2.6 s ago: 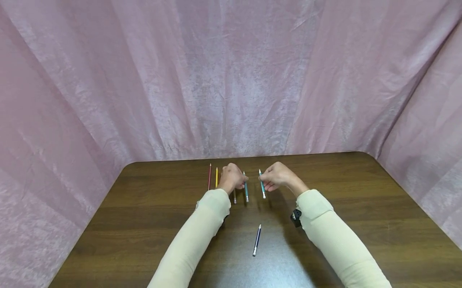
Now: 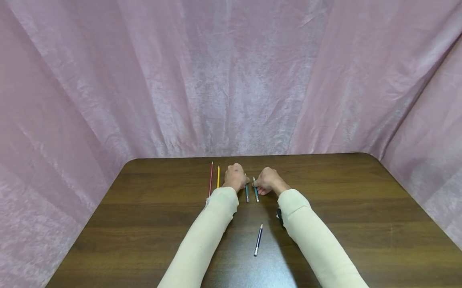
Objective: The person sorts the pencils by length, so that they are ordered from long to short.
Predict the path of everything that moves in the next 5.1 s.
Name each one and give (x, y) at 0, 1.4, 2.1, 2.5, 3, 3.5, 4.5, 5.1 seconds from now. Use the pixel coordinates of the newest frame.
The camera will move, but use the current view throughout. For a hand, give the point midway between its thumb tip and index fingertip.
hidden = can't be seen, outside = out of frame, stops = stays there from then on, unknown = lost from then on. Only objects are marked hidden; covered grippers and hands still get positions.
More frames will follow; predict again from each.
dark navy pencil: (258, 240) (258, 240) (258, 240) (258, 240) (255, 238) (265, 211) (266, 190) (263, 190)
left hand: (244, 179) (241, 179) (221, 182) (205, 189) (191, 200) (191, 199) (195, 196) (196, 195)
right hand: (252, 185) (260, 193) (265, 224) (259, 235) (253, 237) (263, 209) (263, 188) (262, 190)

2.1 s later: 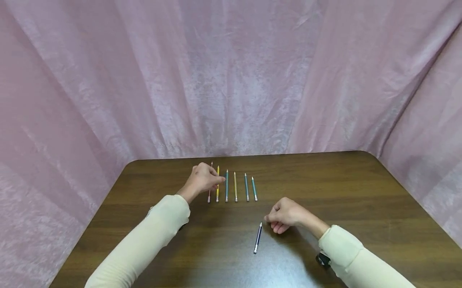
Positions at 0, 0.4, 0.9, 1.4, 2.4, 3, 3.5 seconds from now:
dark navy pencil: (258, 238) (258, 238) (255, 236) (264, 210) (265, 189) stops
left hand: (220, 181) (205, 188) (192, 200) (191, 199) (195, 195) stops
right hand: (265, 222) (259, 233) (252, 235) (262, 207) (262, 187) stops

